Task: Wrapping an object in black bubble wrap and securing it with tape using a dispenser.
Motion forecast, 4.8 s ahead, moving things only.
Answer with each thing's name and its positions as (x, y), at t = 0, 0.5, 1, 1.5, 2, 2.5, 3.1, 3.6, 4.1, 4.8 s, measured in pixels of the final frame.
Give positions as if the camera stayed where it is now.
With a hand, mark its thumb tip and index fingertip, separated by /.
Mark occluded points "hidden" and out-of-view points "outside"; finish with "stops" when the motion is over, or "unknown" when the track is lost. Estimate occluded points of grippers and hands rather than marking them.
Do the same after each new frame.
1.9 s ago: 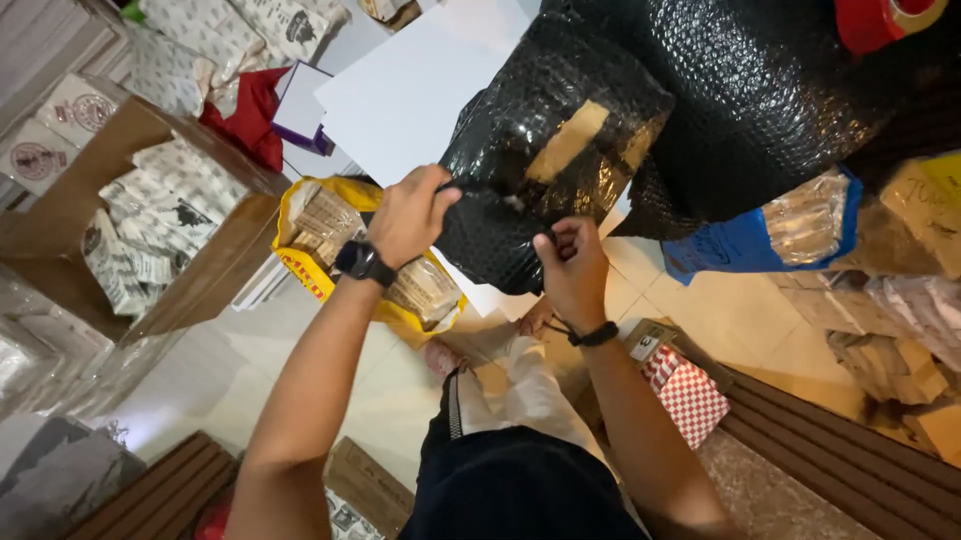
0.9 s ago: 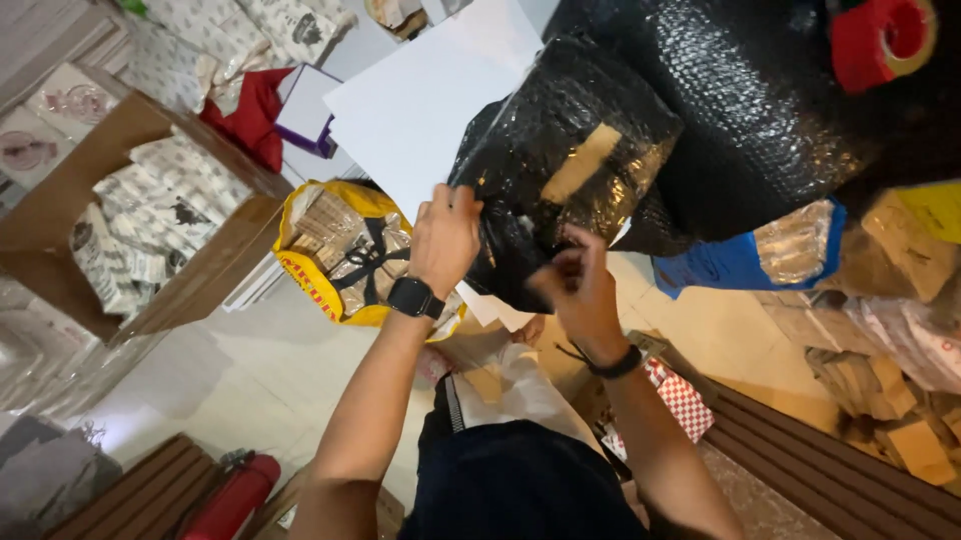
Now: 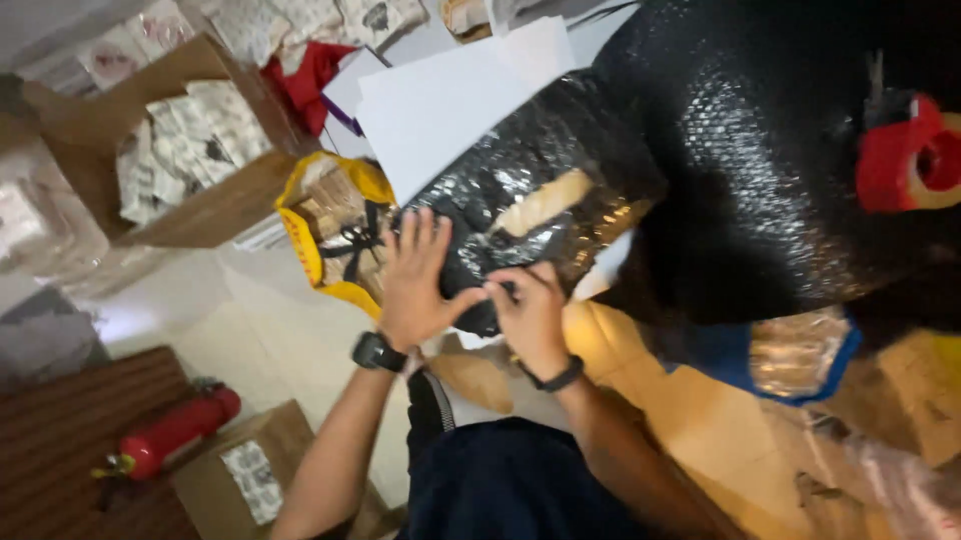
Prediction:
package in black bubble wrap: (529, 198) (547, 206) (507, 228) (449, 268) (483, 234) (494, 230) (450, 246) (424, 242) (435, 209) (445, 217)
red tape dispenser with tape roll: (910, 159) (917, 147) (559, 173) (420, 203) (479, 325) (583, 428) (399, 127) (326, 136) (438, 262) (443, 272)
left hand: (490, 293)/(446, 218) (501, 304)/(453, 222) (497, 297)/(448, 221) (483, 295)/(438, 227) (491, 299)/(440, 221) (485, 299)/(438, 219) (483, 297)/(426, 224) (475, 292)/(421, 224) (491, 304)/(426, 220) (484, 306)/(426, 218)
right hand: (487, 286)/(492, 278) (847, 176)/(916, 150) (560, 218)/(563, 126) (382, 187)/(409, 173) (471, 364)/(487, 325) (581, 455)/(583, 388) (372, 86)/(365, 55) (338, 127)/(322, 62) (445, 281)/(437, 226) (433, 290)/(452, 248)

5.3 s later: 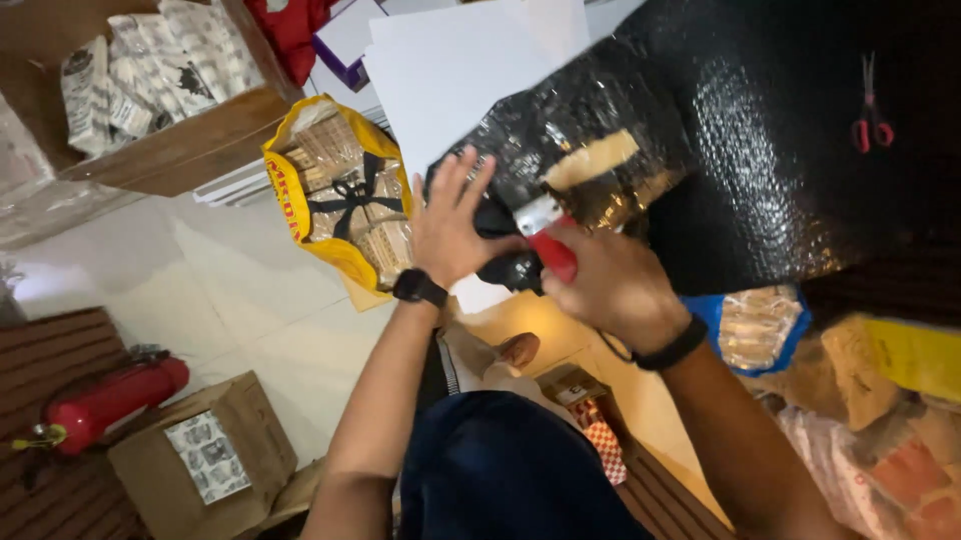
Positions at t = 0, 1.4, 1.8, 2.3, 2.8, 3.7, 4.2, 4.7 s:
red tape dispenser with tape roll: (551, 243) (564, 290) (583, 346) (612, 430) (558, 404) (521, 372) (563, 366) (573, 342)
left hand: (530, 247)/(492, 158) (560, 285)/(592, 248) (524, 284)/(542, 255) (565, 379)/(570, 358) (461, 233)/(464, 269) (492, 326)/(498, 326) (387, 106)/(408, 116) (456, 149)/(441, 128)
right hand: (541, 280)/(544, 247) (555, 311)/(565, 291) (575, 297)/(578, 297) (616, 458)/(611, 422) (559, 438)/(560, 402) (517, 412)/(517, 368) (548, 409)/(562, 362) (564, 375)/(565, 341)

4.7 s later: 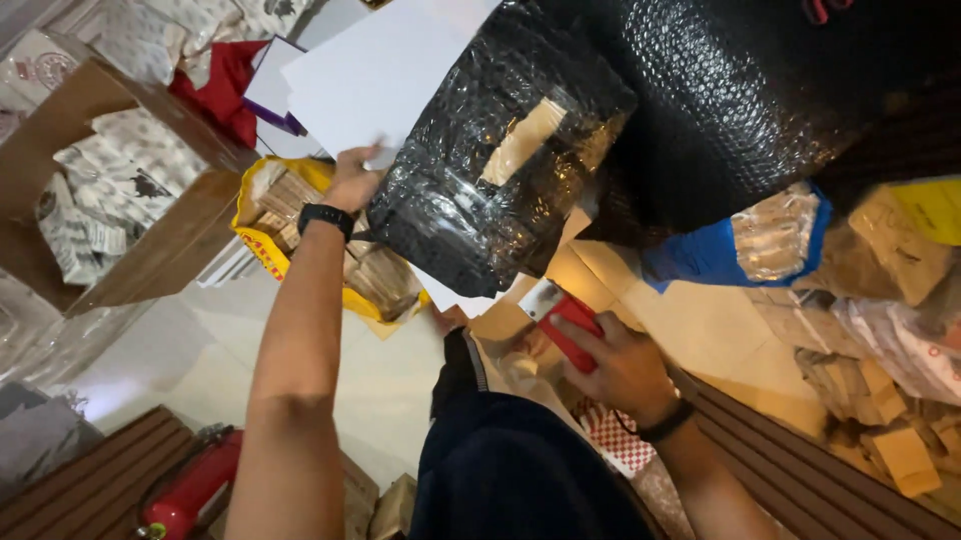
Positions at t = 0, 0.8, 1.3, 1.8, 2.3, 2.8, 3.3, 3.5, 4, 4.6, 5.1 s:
package in black bubble wrap: (499, 150) (520, 149) (502, 148) (499, 152) (499, 152) (499, 152) (514, 152) (514, 150) (500, 142) (493, 149) (500, 143)
red tape dispenser with tape roll: (566, 322) (549, 289) (569, 311) (491, 370) (544, 358) (551, 330) (559, 312) (537, 288) (595, 323) (851, 85) (866, 59)
left hand: (403, 164)/(384, 146) (496, 226)/(493, 192) (539, 292)/(528, 263) (456, 322)/(460, 310) (341, 146)/(328, 125) (372, 142)/(337, 114) (443, 173)/(417, 122) (444, 173)/(418, 122) (511, 290)/(534, 265) (596, 168)/(630, 102) (601, 168)/(633, 121)
right hand: (568, 356)/(556, 324) (546, 325)/(547, 296) (564, 340)/(578, 320) (507, 412)/(483, 378) (544, 404)/(533, 357) (551, 369)/(543, 332) (561, 350)/(554, 313) (532, 325)/(527, 291) (580, 336)/(587, 330) (841, 110)/(866, 74) (668, 60)/(668, 36)

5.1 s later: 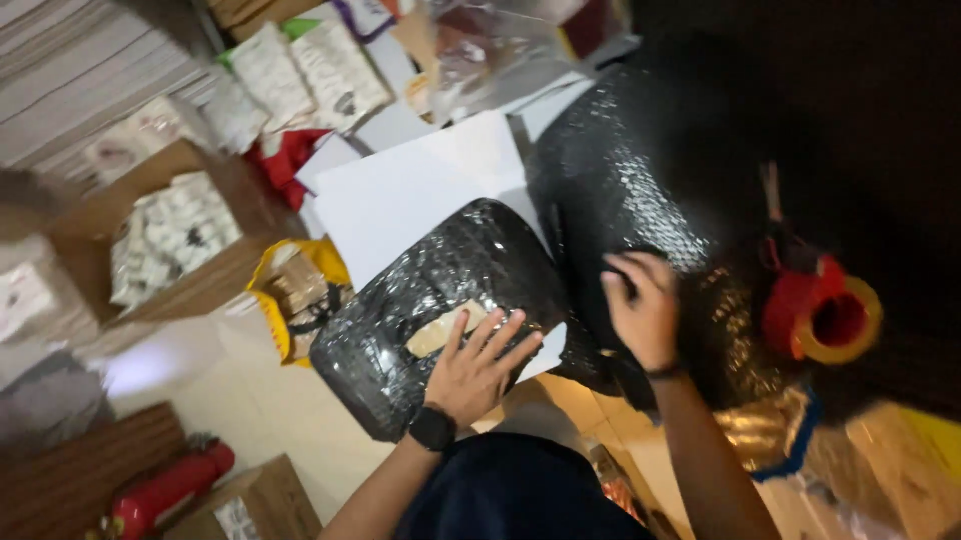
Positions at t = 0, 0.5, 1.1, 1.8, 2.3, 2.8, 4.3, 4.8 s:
package in black bubble wrap: (438, 315) (409, 340) (310, 415) (416, 292) (387, 279) (396, 293) (375, 282) (371, 300)
left hand: (516, 364)/(544, 337) (340, 386)/(303, 366) (201, 400)/(217, 377) (329, 335)/(359, 323) (344, 414)/(350, 427) (411, 445)/(407, 455) (389, 388)/(380, 386) (320, 330)/(226, 304)
right hand: (608, 274)/(608, 256) (506, 280)/(518, 260) (309, 315)/(323, 312) (340, 378)/(320, 334) (363, 337)/(338, 317) (441, 421)/(455, 403) (438, 317)/(441, 301) (450, 300)/(443, 279)

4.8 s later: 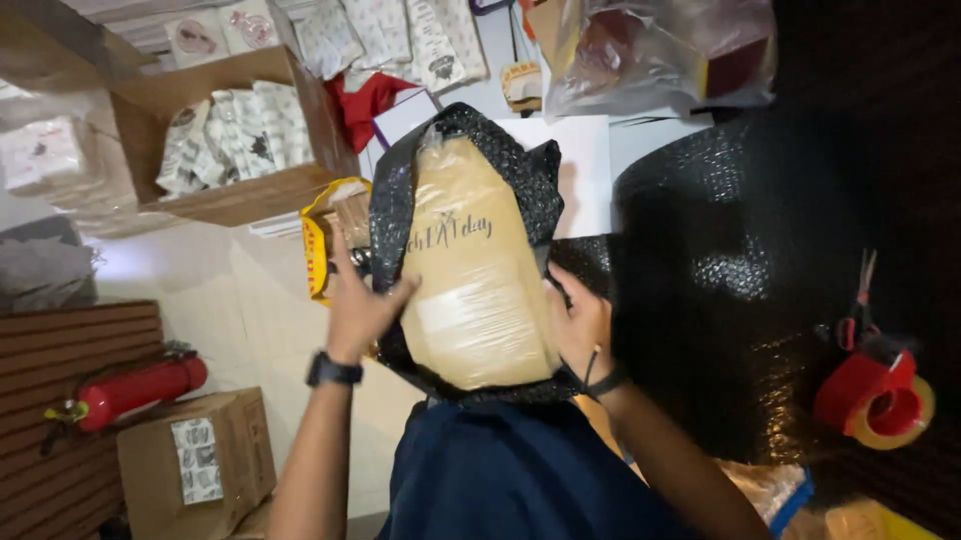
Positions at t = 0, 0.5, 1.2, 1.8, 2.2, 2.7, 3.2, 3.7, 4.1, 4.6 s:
package in black bubble wrap: (468, 262) (493, 320) (480, 335) (484, 317) (476, 308) (469, 323) (473, 324) (482, 309) (504, 316) (491, 315)
red tape dispenser with tape roll: (874, 399) (874, 399) (874, 399) (874, 399) (874, 399) (874, 399) (874, 399) (874, 399) (885, 390) (959, 393)
left hand: (425, 276)/(337, 222) (519, 408)/(530, 419) (345, 285)/(328, 263) (476, 262)/(474, 252) (478, 273)/(484, 263) (500, 345)/(494, 289) (500, 342)/(491, 289) (504, 379)/(498, 288) (520, 379)/(503, 292) (517, 371)/(505, 287)
right hand: (549, 287)/(548, 264) (567, 288)/(543, 266) (484, 266)/(472, 257) (490, 319)/(489, 301) (491, 311)/(493, 286) (505, 295)/(499, 275) (499, 395)/(518, 397) (530, 341)/(540, 327) (863, 394)/(921, 408) (956, 425)/outside

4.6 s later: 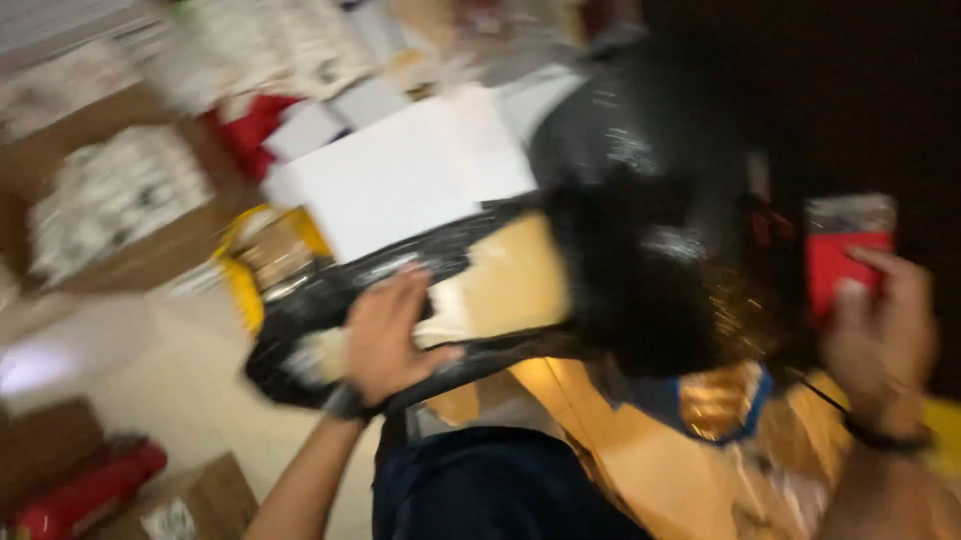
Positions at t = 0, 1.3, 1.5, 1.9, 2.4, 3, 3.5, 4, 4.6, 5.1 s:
package in black bubble wrap: (420, 307) (411, 308) (401, 318) (391, 312) (388, 308) (403, 313) (407, 321) (417, 322) (411, 320) (417, 314)
red tape dispenser with tape roll: (848, 258) (549, 461) (498, 396) (435, 254) (391, 224) (432, 354) (472, 445) (479, 435) (478, 419) (658, 391)
left hand: (461, 355)/(428, 276) (452, 354)/(413, 288) (455, 362)/(414, 291) (449, 361)/(404, 287) (442, 353)/(404, 288) (452, 357)/(412, 287) (454, 356)/(411, 289) (447, 356)/(438, 314) (436, 362)/(439, 312) (492, 384)/(489, 311)
right hand: (853, 287)/(857, 254) (592, 442)/(577, 379) (535, 373)/(530, 316) (398, 218)/(433, 218) (373, 211)/(397, 210) (408, 350)/(430, 296) (464, 461)/(481, 409) (465, 450)/(481, 412) (456, 420)/(486, 401) (616, 380)/(658, 382)

